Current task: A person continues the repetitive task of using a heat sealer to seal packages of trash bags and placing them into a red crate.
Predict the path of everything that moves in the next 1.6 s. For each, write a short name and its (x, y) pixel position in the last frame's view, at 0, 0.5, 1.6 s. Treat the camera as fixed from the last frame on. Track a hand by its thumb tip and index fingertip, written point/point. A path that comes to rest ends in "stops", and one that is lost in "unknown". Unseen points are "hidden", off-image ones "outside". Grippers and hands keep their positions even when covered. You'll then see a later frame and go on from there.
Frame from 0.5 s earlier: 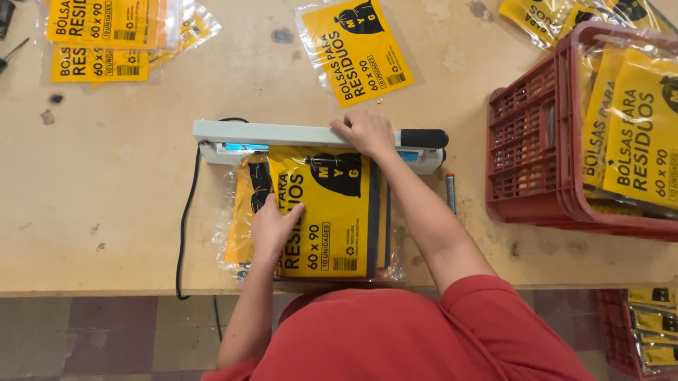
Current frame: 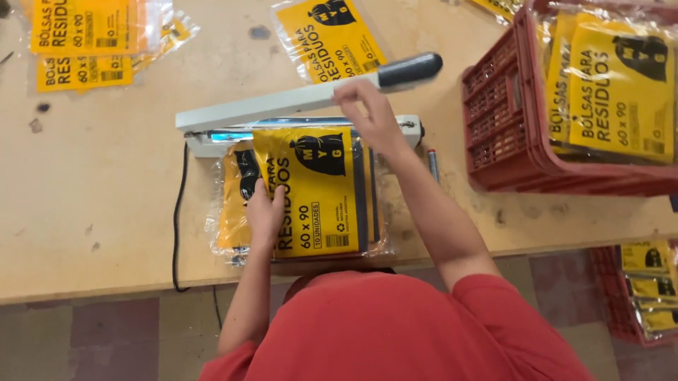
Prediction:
yellow trash bag package: (309, 190) (343, 182) (598, 94)
heat sealer arm with black handle: (310, 97) (290, 106) (290, 106)
left hand: (285, 188)/(277, 194) (310, 223)/(306, 229) (309, 199)/(303, 199)
right hand: (339, 101)/(332, 99) (412, 209)/(416, 199) (469, 29)/(457, 26)

